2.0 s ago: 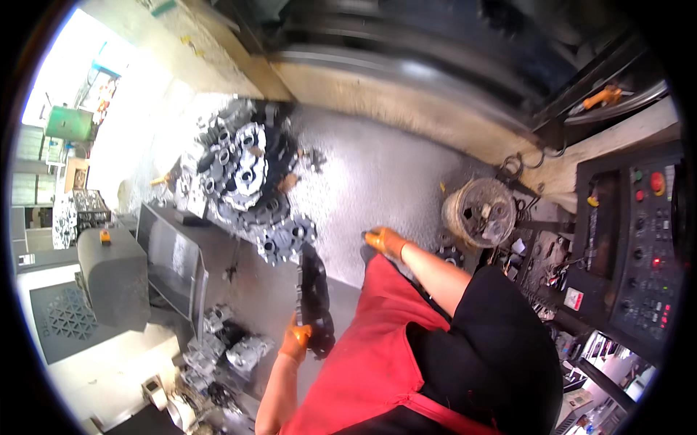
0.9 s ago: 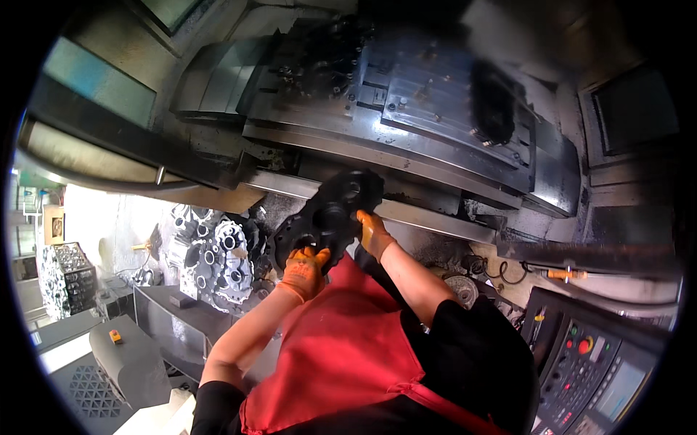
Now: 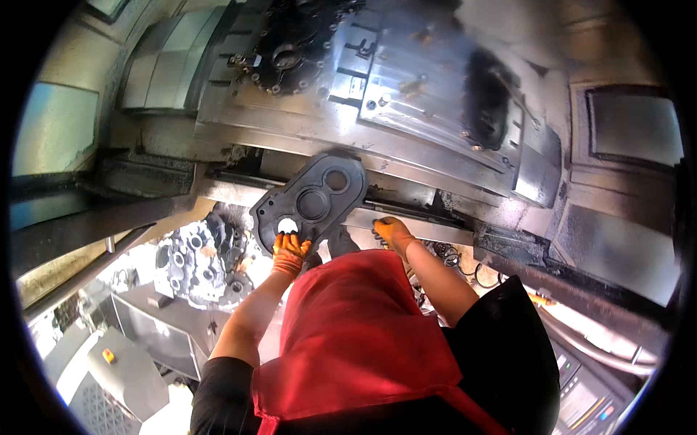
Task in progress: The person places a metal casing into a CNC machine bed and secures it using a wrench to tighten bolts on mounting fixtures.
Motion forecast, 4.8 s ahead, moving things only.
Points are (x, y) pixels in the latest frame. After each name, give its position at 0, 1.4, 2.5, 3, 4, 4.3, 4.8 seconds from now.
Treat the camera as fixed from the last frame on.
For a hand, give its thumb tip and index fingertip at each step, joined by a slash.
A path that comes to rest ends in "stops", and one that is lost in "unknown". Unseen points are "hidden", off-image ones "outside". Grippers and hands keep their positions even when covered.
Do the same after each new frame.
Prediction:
black cast metal gearbox casing: (311, 203) (321, 183) (321, 183) (326, 186) (335, 190) (333, 192) (329, 188)
metal file with orange handle: (542, 300) (462, 323) (430, 300) (400, 265) (464, 214) (458, 220) (514, 310)
left hand: (304, 246)/(304, 239) (426, 230)/(442, 219) (287, 347)/(284, 349) (305, 254)/(300, 222) (300, 240)/(305, 219) (294, 244)/(295, 229) (288, 242)/(280, 226)
right hand: (373, 222)/(373, 230) (434, 294)/(442, 279) (424, 291)/(426, 293) (419, 295)/(424, 286) (448, 232)/(451, 239) (459, 247)/(457, 249) (468, 296)/(463, 293)

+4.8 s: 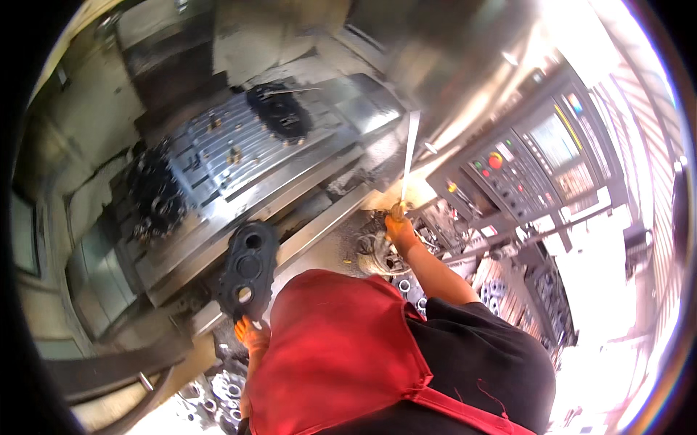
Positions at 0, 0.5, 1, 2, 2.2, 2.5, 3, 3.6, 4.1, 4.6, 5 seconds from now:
black cast metal gearbox casing: (248, 270) (242, 268) (243, 271) (257, 276) (247, 277) (252, 235) (250, 195) (228, 155) (229, 161) stops
metal file with orange handle: (405, 179) (448, 136) (434, 154) stops
left hand: (259, 323)/(244, 319) (243, 341)/(228, 344) (237, 330)/(243, 336) (224, 318)/(226, 308) (198, 312)/(199, 298) (213, 248)/(216, 238) (207, 189)/(198, 184) (195, 139)/(191, 138) (199, 145)/(195, 145) stops
right hand: (383, 216)/(381, 220) (421, 151)/(424, 156) (341, 225)/(340, 208) (274, 247)/(254, 251) (273, 234)/(249, 238) (286, 219)/(273, 223) (285, 187)/(284, 188) (248, 133)/(254, 139) (246, 138)/(251, 145) stops

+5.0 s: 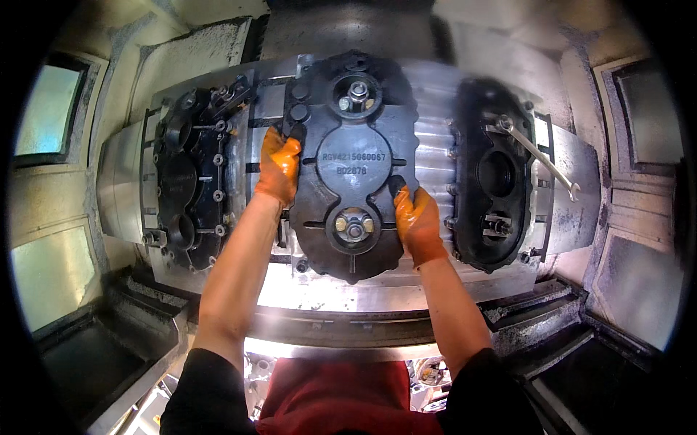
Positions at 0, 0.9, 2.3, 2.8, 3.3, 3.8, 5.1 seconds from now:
black cast metal gearbox casing: (353, 165) (357, 167) (362, 167) (345, 173) (325, 174) (350, 186) (362, 165)
left hand: (300, 140)/(296, 125) (314, 170)/(311, 139) (305, 202)/(290, 180) (284, 215)/(285, 191) (271, 226)/(270, 203) (274, 215)/(274, 196) (310, 188)/(300, 163)
right hand: (399, 191)/(400, 196) (382, 178)/(400, 149) (420, 220)/(430, 199) (419, 249)/(427, 232) (422, 273)/(436, 256) (383, 293)/(390, 264) (443, 194)/(442, 169)

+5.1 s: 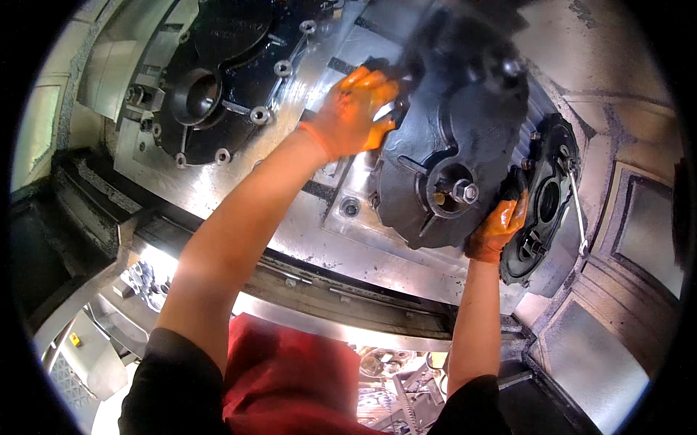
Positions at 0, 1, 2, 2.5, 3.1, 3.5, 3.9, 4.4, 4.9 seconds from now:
black cast metal gearbox casing: (457, 128) (460, 130) (453, 132) (463, 133) (464, 129) (453, 124) (419, 100) (430, 108) (437, 113)
left hand: (385, 121)/(396, 90) (386, 116)/(397, 85) (370, 102)/(378, 66) (502, 143)/(520, 114) (500, 137)/(507, 112) (494, 131)/(497, 110) (466, 86)/(475, 78) (481, 112)/(485, 94) (483, 121)/(490, 98)
right hand: (512, 196)/(516, 173) (512, 192)/(516, 176) (507, 198)/(516, 181) (531, 229)/(553, 222) (525, 226)/(542, 221) stops

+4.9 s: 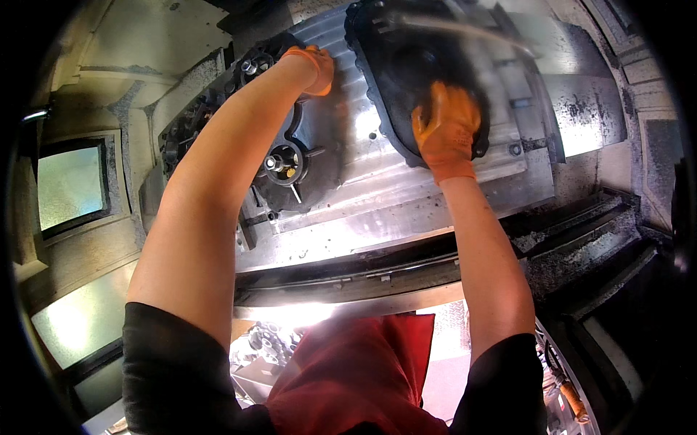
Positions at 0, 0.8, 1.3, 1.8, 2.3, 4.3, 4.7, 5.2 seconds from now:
black cast metal gearbox casing: (289, 120) (289, 120) (293, 118) (284, 121) (300, 121) (329, 101) (312, 111) (303, 115)
left hand: (315, 88)/(316, 65) (320, 80)/(313, 60) (332, 81)/(319, 77) (241, 106)/(230, 95) (267, 108)/(256, 96) (261, 172)/(248, 160) (267, 143)/(256, 131) (280, 185)/(267, 176)
right hand: (420, 106)/(433, 84) (419, 107)/(432, 84) (424, 106)/(438, 84) (425, 107)/(440, 84) (325, 176)/(333, 142) (360, 118)/(355, 100) (361, 118)/(358, 100) (357, 108)/(359, 94)

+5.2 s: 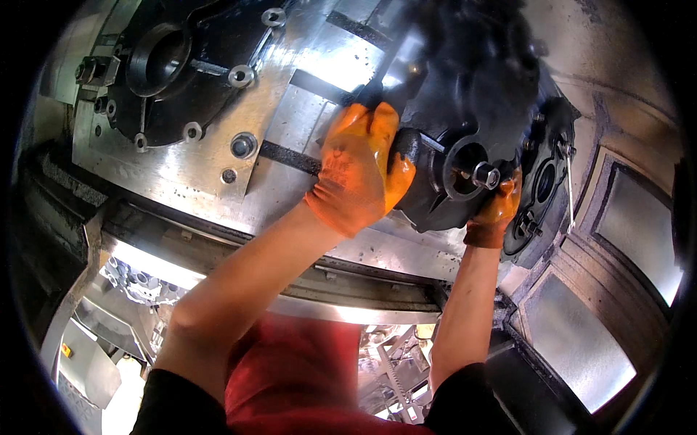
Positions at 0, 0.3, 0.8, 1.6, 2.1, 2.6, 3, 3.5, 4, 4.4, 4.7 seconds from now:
dark U-shaped steel clamp: (379, 15) (379, 15) (379, 15) (379, 15) (379, 15) hidden hidden hidden (354, 34) (363, 30) (334, 45)
left hand: (397, 154)/(391, 124) (401, 134)/(399, 92) (412, 97)/(416, 59) (352, 59)/(347, 4) (195, 53)/(175, 28) (199, 58)/(177, 31) (196, 68)/(178, 40) (196, 67)/(173, 38) (200, 65)/(179, 41) (198, 69)/(177, 42) (194, 64)/(175, 34)
right hand: (511, 168)/(508, 148) (503, 174)/(508, 157) (462, 185)/(478, 174) (450, 221)/(491, 203) (344, 61)/(382, 40) (368, 43)/(376, 35) (359, 38)/(370, 16) (357, 25)/(366, 22) (351, 62)/(373, 34) (355, 38)/(374, 32) (344, 61)/(366, 50)

